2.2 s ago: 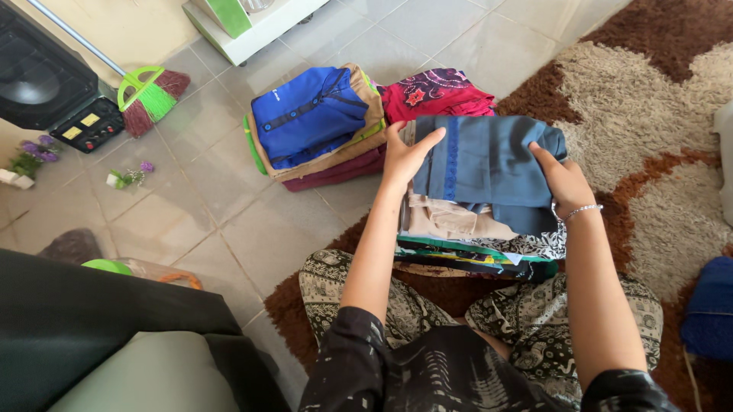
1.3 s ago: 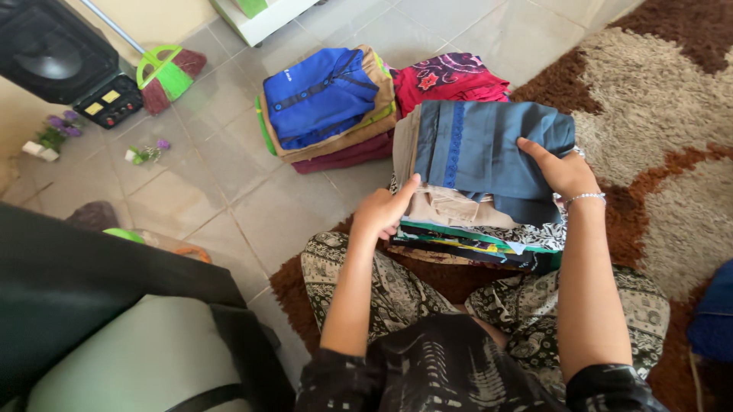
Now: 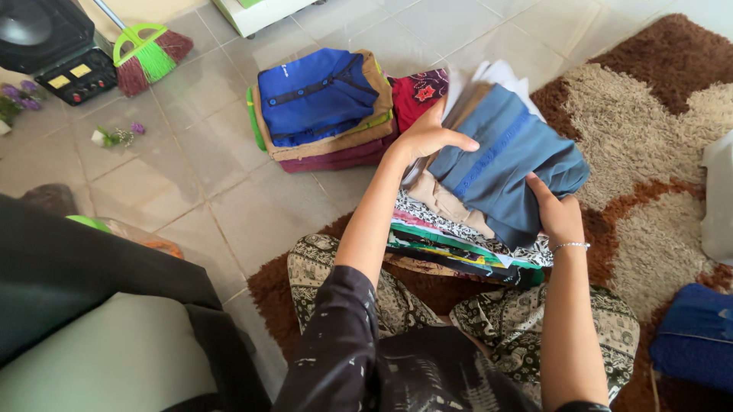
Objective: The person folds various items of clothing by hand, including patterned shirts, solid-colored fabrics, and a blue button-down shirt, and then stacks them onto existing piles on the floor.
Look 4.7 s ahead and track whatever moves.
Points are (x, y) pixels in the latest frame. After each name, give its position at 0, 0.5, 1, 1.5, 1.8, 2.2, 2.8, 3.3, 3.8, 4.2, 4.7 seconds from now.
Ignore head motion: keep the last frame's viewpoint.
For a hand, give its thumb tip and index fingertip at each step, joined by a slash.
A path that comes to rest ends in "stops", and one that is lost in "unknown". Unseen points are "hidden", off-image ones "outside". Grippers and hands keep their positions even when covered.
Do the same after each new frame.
stack of folded clothes topped with a slate-blue garment: (495, 174) (483, 181) (487, 189) (481, 204) (481, 202) (481, 203) (476, 210) (476, 210) (476, 210) (476, 210) (477, 189)
left hand: (469, 150)/(461, 96) (432, 145)/(414, 146) (441, 159)/(418, 150) (477, 138)/(467, 100) (499, 146)/(475, 133) (493, 153)/(472, 136) (479, 136)/(473, 140) (474, 127)/(462, 126) (467, 121)/(456, 121) (474, 84)/(470, 80) (450, 122)/(444, 116)
right hand: (532, 176)/(539, 190) (530, 159)/(550, 173) (541, 147)/(592, 112) (475, 161)/(489, 132) (479, 171)/(494, 142) (504, 163)/(510, 136) (478, 60)/(487, 54) (462, 102)/(477, 98) (458, 106)/(465, 99) (555, 123)/(554, 125) (545, 236)/(534, 235)

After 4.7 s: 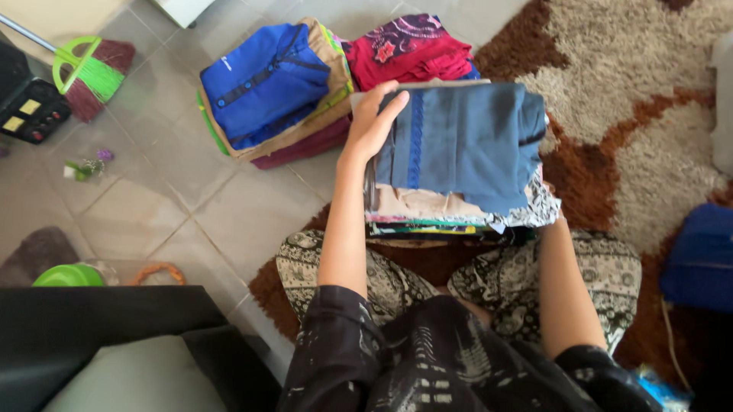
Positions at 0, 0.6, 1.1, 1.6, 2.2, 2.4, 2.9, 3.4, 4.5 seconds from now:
stack of folded clothes topped with a slate-blue garment: (458, 154) (460, 164) (458, 164) (463, 169) (471, 167) (474, 168) (477, 170) (481, 176) (452, 180)
left hand: (405, 97)/(401, 89) (392, 130)/(370, 106) (371, 111)/(369, 106) (359, 178)/(367, 189) (363, 172)/(373, 183) (367, 172)/(372, 186) (370, 178)/(379, 186) (371, 179)/(379, 181) (346, 165)/(361, 174)
right hand: (540, 189)/(529, 188) (543, 195)/(537, 194) (553, 193)/(539, 187) (531, 189)/(521, 181) (545, 176)/(528, 178) (544, 176)/(528, 178) (542, 171)/(528, 174) (535, 167)/(523, 171) (496, 192)/(485, 192)

